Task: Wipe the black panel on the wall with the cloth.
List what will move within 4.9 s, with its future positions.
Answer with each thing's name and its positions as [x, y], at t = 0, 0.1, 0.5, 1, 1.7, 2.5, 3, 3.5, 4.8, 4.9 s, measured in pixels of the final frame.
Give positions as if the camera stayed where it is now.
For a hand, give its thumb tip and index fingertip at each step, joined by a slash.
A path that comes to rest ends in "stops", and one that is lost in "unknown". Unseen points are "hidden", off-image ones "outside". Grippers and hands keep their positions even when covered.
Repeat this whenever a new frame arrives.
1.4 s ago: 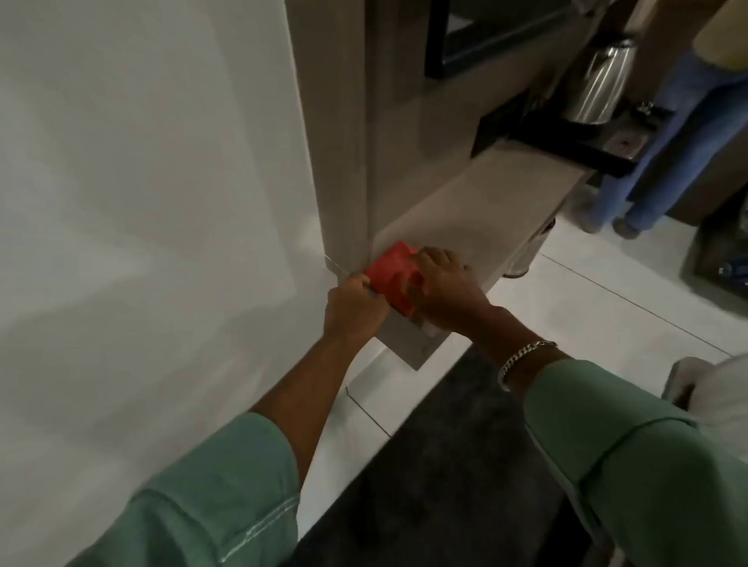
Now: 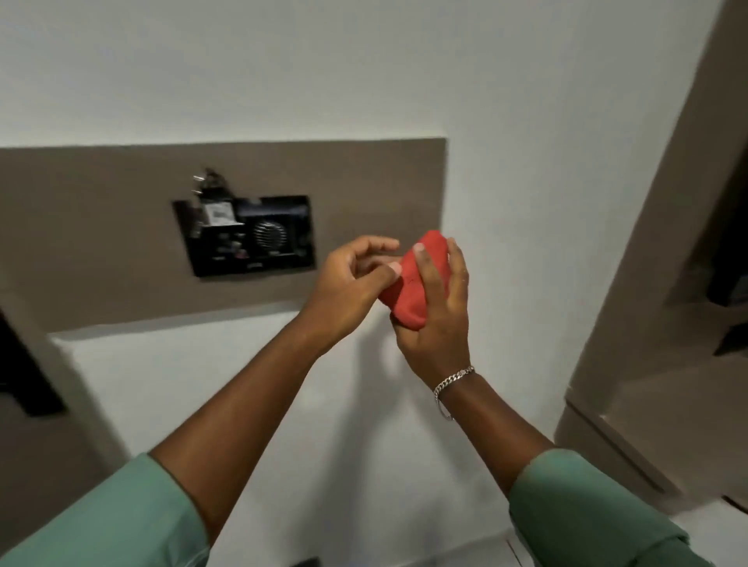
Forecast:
red cloth: [418, 281] [385, 264] [273, 236] [270, 228] [276, 210] [279, 230] [304, 245] [293, 231] [221, 252] [237, 253]
left hand: [394, 267]/[399, 249] [322, 228]/[327, 209] [143, 214]/[141, 155] [173, 225]/[143, 160] stops
right hand: [394, 308]/[421, 246] [351, 289]/[383, 225] [218, 256]/[277, 198] [235, 244]/[269, 196] [247, 228]/[268, 178] [256, 261]/[266, 210] [285, 259]/[308, 215] [269, 243]/[285, 196] [207, 268]/[219, 222] [227, 263]/[249, 219]

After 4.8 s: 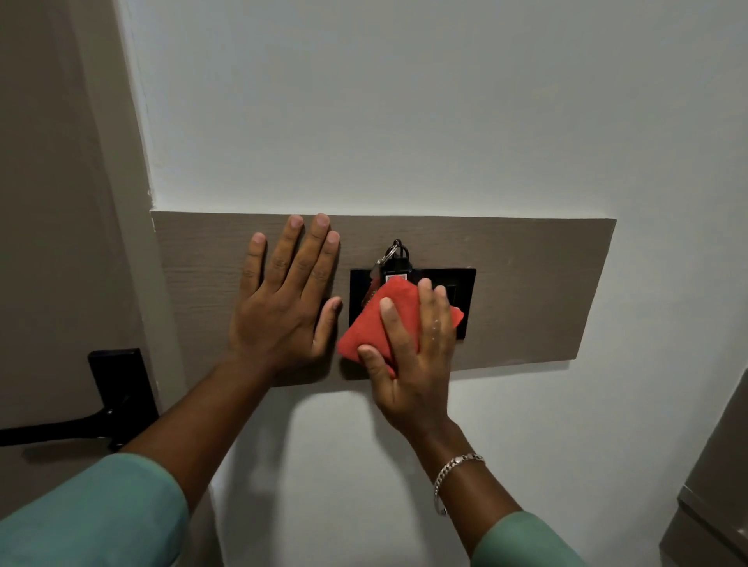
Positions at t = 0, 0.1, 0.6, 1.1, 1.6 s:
red cloth: [392, 324] [407, 327] [436, 301] [443, 324] [463, 333]
left hand: [334, 291]/[324, 227] [335, 292]/[325, 229] [337, 293]/[329, 230] [363, 313]/[349, 263] [450, 364]/[427, 346]
right hand: [371, 339]/[396, 293] [394, 336]/[423, 292] [420, 309]/[450, 269] [422, 349]/[442, 296] [442, 359]/[491, 283]

